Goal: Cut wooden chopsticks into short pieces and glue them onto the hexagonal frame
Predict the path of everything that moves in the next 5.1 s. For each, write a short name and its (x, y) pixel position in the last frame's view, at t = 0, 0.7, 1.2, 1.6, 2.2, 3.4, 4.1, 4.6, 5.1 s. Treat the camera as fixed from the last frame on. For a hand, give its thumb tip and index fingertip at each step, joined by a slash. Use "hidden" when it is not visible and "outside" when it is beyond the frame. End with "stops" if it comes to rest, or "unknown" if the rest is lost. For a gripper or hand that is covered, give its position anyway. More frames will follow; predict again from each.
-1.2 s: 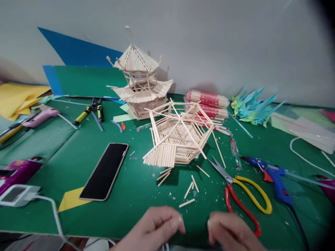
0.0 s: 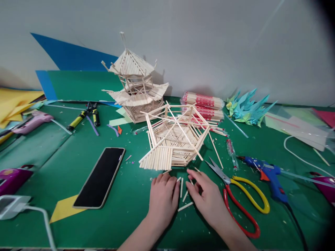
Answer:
long wooden chopstick: (215, 151) (215, 151) (257, 137) (234, 173) (202, 180) (171, 198) (187, 199) (185, 200) (184, 202)
short wooden chopstick piece: (191, 184) (178, 189) (178, 189) (178, 189) hidden hidden (194, 182) (188, 185) (188, 185)
left hand: (177, 182)/(178, 185) (177, 182)/(180, 181) (170, 187)/(175, 180) (169, 188)/(176, 181) (183, 197)/(189, 196) (164, 225)/(169, 210) unknown
right hand: (190, 181)/(187, 173) (213, 137)/(214, 135) (251, 138)/(249, 137) (229, 172)/(228, 166) (191, 192)/(185, 188) (184, 184)/(182, 188) (196, 175)/(191, 176) (188, 182)/(186, 185) (188, 182)/(187, 185)

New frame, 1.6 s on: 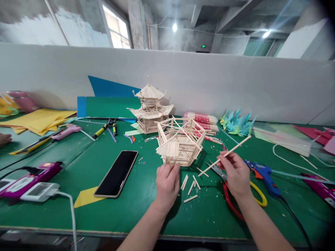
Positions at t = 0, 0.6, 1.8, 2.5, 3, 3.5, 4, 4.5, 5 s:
long wooden chopstick: (225, 156) (202, 162) (179, 173) (191, 175) (190, 177) (189, 179) stops
short wooden chopstick piece: (184, 181) hidden hidden (196, 165) (192, 169) stops
left hand: (177, 171)/(183, 166) (188, 179)/(193, 179) (174, 191)/(177, 186) unknown
right hand: (221, 156)/(221, 154) (194, 171)/(190, 170) (189, 167)/(187, 173) (197, 161)/(194, 164) (191, 167)/(190, 171) (192, 167)/(191, 171) (191, 168)/(191, 170) (193, 167)/(193, 171) (193, 166)/(194, 171)

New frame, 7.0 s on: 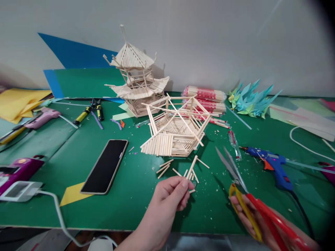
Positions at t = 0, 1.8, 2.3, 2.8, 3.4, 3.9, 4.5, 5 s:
red and yellow handled scissors: (246, 197) (213, 211) (214, 213) (215, 210) (217, 216) (216, 213) stops
long wooden chopstick: (184, 184) (179, 198) (181, 199) (182, 196) (182, 202) (180, 202) stops
left hand: (188, 179)/(195, 191) (186, 199)/(192, 208) (189, 199)/(195, 207) (190, 194)/(196, 210) (191, 199)/(198, 217) (188, 200)/(194, 213) (186, 199)/(192, 213) (187, 199)/(192, 216)
right hand: (252, 203)/(236, 200) (218, 216)/(208, 209) (208, 223)/(205, 210) (219, 233)/(211, 206) (218, 239)/(208, 209) (211, 223)/(209, 214) (209, 222)/(208, 213) (210, 222)/(207, 212)

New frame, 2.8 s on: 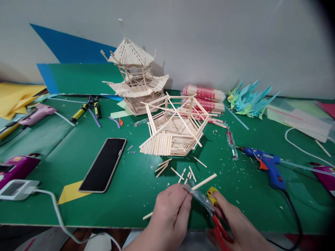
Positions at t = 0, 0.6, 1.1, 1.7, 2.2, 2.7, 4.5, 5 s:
red and yellow handled scissors: (212, 208) (213, 214) (213, 211) (210, 210) (210, 211) (212, 211) (228, 173) (228, 173)
left hand: (188, 194)/(194, 209) (190, 199)/(196, 216) (186, 200)/(191, 212) (185, 198)/(190, 212) (185, 198)/(189, 215) (190, 196)/(195, 212) unknown
right hand: (215, 231)/(208, 205) (214, 236)/(205, 207) (207, 221)/(205, 212) (206, 220)/(204, 211) (206, 220)/(204, 210) (213, 235)/(205, 208) unknown

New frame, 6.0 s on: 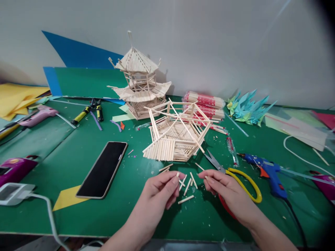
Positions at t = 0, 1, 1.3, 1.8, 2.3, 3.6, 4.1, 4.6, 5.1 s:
long wooden chopstick: (165, 192) (180, 203) (182, 206) (180, 203) (180, 205) (183, 195) (182, 196) (182, 195) (167, 192)
short wooden chopstick piece: (207, 178) (188, 177) (189, 178) (187, 177) (188, 175) (189, 179) (187, 179) (188, 179) (194, 180)
left hand: (181, 176)/(187, 178) (190, 179)/(196, 188) (192, 180)/(198, 190) (192, 180)/(197, 194) (190, 181)/(195, 197) (191, 187)/(194, 197) (192, 187)/(193, 195) (190, 186)/(193, 194) (173, 191)/(176, 192)
right hand: (206, 176)/(198, 176) (189, 175)/(191, 163) (189, 177)/(191, 164) (187, 177)/(183, 177) (187, 173)/(184, 173) (190, 168)/(190, 174) (189, 167)/(190, 172) (189, 168)/(188, 172) (195, 170)/(195, 177)

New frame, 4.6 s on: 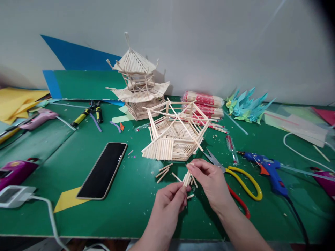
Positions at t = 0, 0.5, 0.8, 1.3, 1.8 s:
red and yellow handled scissors: (231, 178) (231, 178) (229, 177) (239, 184) (223, 215)
long wooden chopstick: (182, 194) (167, 191) (172, 192) (175, 190) (180, 188)
left hand: (189, 185)/(193, 193) (172, 190)/(176, 192) (178, 190)/(181, 189) (181, 189)/(185, 193) (185, 186)/(190, 197)
right hand: (189, 167)/(188, 171) (195, 169)/(195, 176) (230, 174)/(228, 168) (252, 187)/(246, 178) (227, 226)/(218, 208)

